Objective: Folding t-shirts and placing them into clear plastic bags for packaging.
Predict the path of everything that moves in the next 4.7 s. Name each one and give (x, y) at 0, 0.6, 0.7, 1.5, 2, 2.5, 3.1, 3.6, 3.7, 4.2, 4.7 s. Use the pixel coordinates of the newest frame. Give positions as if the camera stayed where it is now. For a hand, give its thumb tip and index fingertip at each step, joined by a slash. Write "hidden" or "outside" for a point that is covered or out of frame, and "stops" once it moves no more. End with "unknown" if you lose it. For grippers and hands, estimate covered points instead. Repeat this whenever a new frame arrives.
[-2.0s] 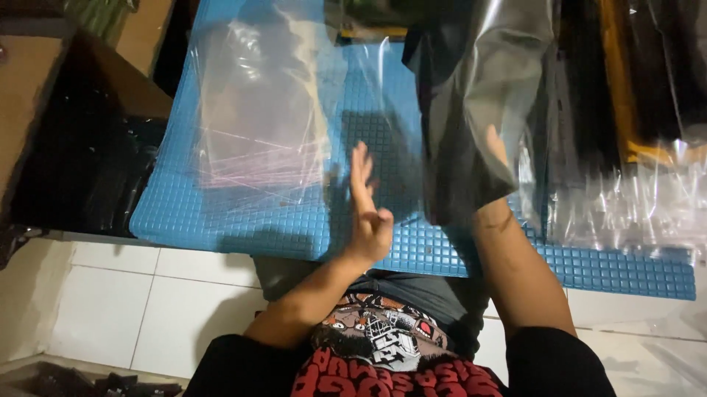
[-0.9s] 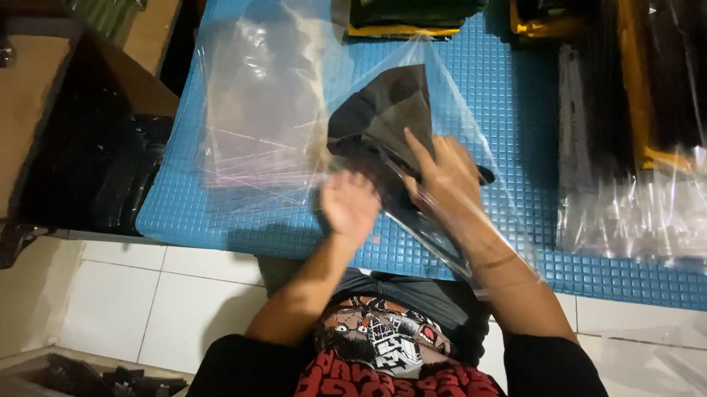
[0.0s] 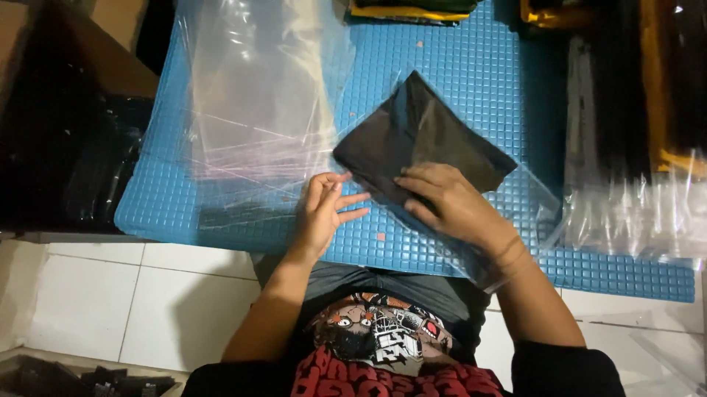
black folded t-shirt: (422, 149) (424, 158) (425, 158) (426, 167) (426, 165) (426, 171) (423, 169) (419, 163) (418, 162) (417, 162) (400, 151)
clear plastic bag: (444, 171) (438, 170) (442, 173) (444, 180) (445, 180) (446, 184) (446, 181) (444, 175) (444, 174) (443, 174) (426, 169)
left hand: (334, 182)/(336, 178) (339, 188)/(330, 169) (340, 188)/(331, 166) (342, 188)/(333, 161) (344, 187)/(335, 161) (380, 216)/(373, 196) (418, 212)/(412, 167) (423, 209)/(414, 154) (421, 207)/(414, 154) (418, 215)/(421, 170) (425, 210)/(426, 164)
right hand: (403, 202)/(399, 185) (445, 190)/(441, 185) (433, 211)/(429, 190) (468, 216)/(462, 218) (466, 222)/(455, 210) (470, 236)/(465, 227) (418, 196)/(432, 144) (408, 182)/(414, 133) (405, 178)/(416, 127) (447, 227)/(449, 180) (423, 222)/(424, 180)

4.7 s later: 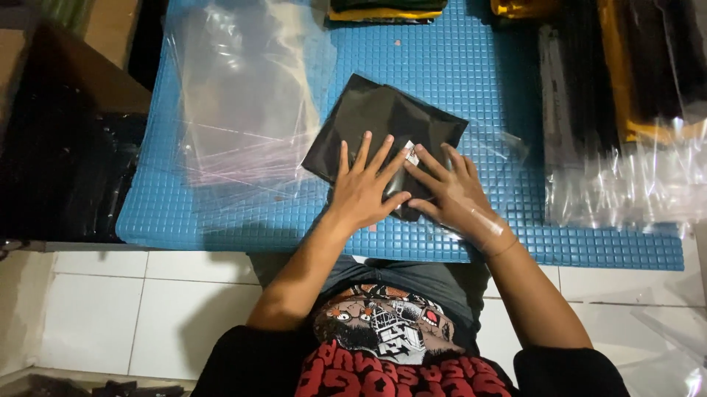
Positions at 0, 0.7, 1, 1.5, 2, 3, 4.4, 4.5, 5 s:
black folded t-shirt: (384, 143) (408, 135) (445, 109) (482, 96) (477, 83) (462, 66) stops
clear plastic bag: (409, 157) (424, 157) (452, 139) (486, 123) (479, 109) (449, 89) stops
stack of folded t-shirts: (387, 10) (387, 10) (387, 10) (387, 10) (387, 10) (387, 10) (366, 36) (370, 51) (378, 68)
green folded t-shirt: hidden hidden hidden hidden hidden outside (365, 22) (369, 37) (380, 57)
left hand: (411, 196)/(408, 151) (382, 190)/(405, 154) (403, 173)/(388, 140) (423, 154)/(425, 116) (423, 153)/(423, 118) (369, 107)/(336, 83) (334, 93)/(322, 84) (338, 120)/(325, 114) (287, 124)/(276, 92)
right hand: (410, 207)/(407, 167) (446, 176)/(446, 139) (471, 155)/(484, 126) (446, 129)/(465, 97) (430, 117)/(446, 84) outside (408, 59)/(411, 62) (412, 92)/(422, 96) (397, 157)/(413, 107)

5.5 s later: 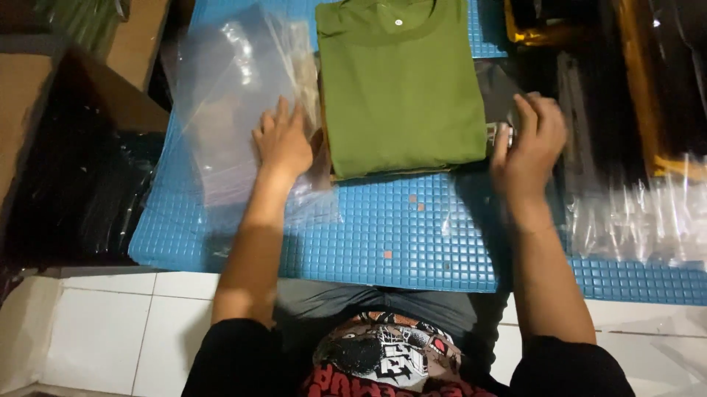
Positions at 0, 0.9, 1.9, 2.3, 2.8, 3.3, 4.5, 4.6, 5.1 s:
green folded t-shirt: (402, 88) (402, 88) (398, 81) (367, 160) (354, 254) (418, 164) (404, 102) (401, 100) (409, 103)
left hand: (304, 139)/(296, 106) (310, 160)/(307, 129) (284, 128)/(291, 139) (341, 194)/(372, 185) (281, 197)/(331, 176) (252, 181)/(305, 139) (338, 116)/(323, 140) (339, 110)/(327, 132) (370, 138)/(365, 123)
right hand: (495, 133)/(507, 106) (497, 134)/(490, 101) (446, 137)/(429, 124) (400, 240)/(385, 227) (485, 195)/(423, 199) (497, 163)/(500, 137) (454, 92)/(443, 60) (457, 91)/(443, 67) (412, 80)/(444, 72)

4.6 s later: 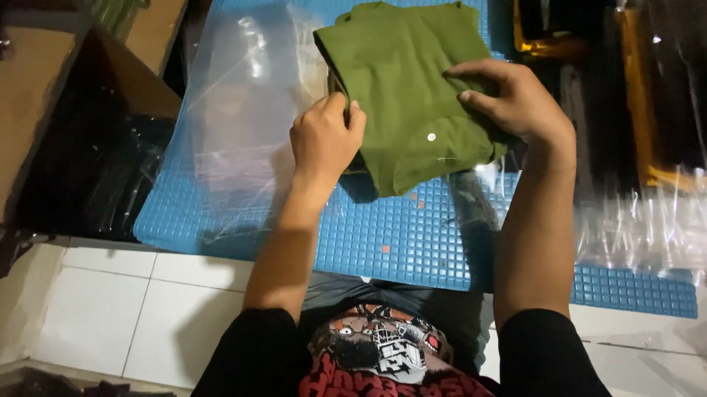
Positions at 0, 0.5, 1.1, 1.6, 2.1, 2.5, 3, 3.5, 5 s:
green folded t-shirt: (411, 101) (419, 105) (423, 105) (415, 85) (411, 47) (413, 43) (413, 38) (415, 37) (417, 42)
left hand: (352, 105)/(339, 126) (380, 134)/(376, 120) (389, 128)/(376, 89) (394, 116)/(354, 70) (392, 147)/(405, 95) (235, 179)/(226, 162) (226, 216)/(236, 191) (270, 209)/(233, 191) (249, 186)/(257, 176)
right hand: (465, 96)/(454, 71) (424, 81)/(455, 76) (483, 83)/(468, 53) (451, 67)/(454, 47) (411, 108)/(423, 80) (409, 96)/(422, 86) (412, 94)/(423, 88) (418, 94)/(433, 88) (417, 94)/(433, 90)

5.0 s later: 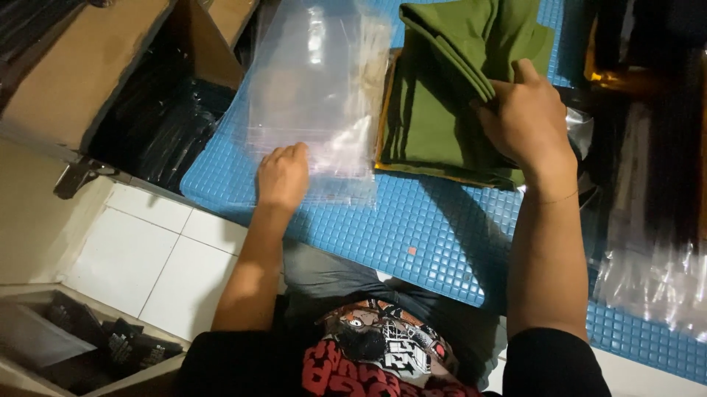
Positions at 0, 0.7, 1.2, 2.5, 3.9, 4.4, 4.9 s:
green folded t-shirt: (484, 53) (483, 47) (399, 164) (509, 99) (580, 89) (485, 68) (415, 164)
clear plastic bag: (315, 90) (320, 86) (324, 66) (509, 62) (577, 102) (509, 107) (444, 185)
left hand: (292, 164)/(300, 156) (321, 144)/(284, 112) (304, 118)/(303, 109) (519, 152)/(533, 142) (534, 281)/(570, 242) (367, 150)/(432, 123) (340, 99)/(401, 66)
right hand: (476, 103)/(492, 101) (494, 100)/(495, 81) (446, 181)/(422, 165) (525, 172)/(526, 144) (594, 133)/(581, 130) (512, 172)/(513, 126) (473, 166)/(469, 134)

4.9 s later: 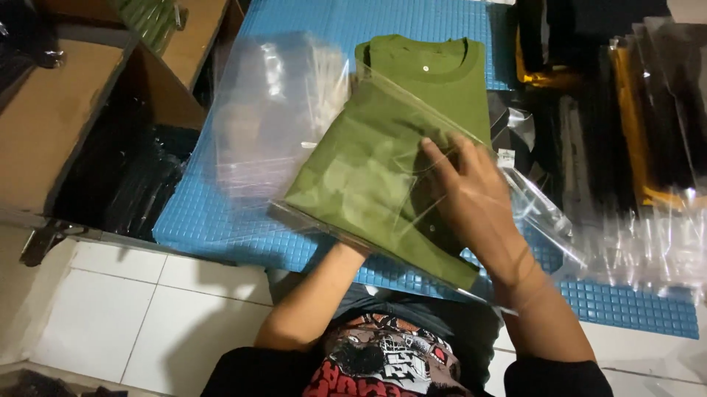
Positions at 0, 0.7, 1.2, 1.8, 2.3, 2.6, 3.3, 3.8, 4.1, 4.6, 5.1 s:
green folded t-shirt: (381, 182) (420, 104) (426, 110) (429, 119) (419, 119) (396, 177) (400, 118) (394, 149) (381, 219) (386, 214) (386, 208)
clear plastic bag: (411, 196) (445, 130) (436, 131) (442, 133) (431, 135) (400, 194) (401, 135) (397, 163) (386, 236) (389, 229) (390, 223)
left hand: (303, 132)/(354, 96) (367, 108)/(339, 93) (380, 118)/(332, 82) (382, 160)/(340, 126) (413, 191)/(374, 144) (347, 229)/(340, 197) (362, 173)/(355, 156) (367, 207)/(357, 182) (358, 250)/(340, 235) (358, 261)/(333, 233) (368, 278)/(336, 234)
right hand: (433, 176)/(424, 148) (464, 106)/(467, 92) (403, 194)/(393, 145) (492, 249)/(494, 243) (490, 162)/(497, 151) (443, 234)/(440, 228) (404, 160)/(413, 162) (439, 180)/(436, 170) (433, 251)/(437, 218) (429, 269)/(449, 215) (439, 254)/(451, 224)

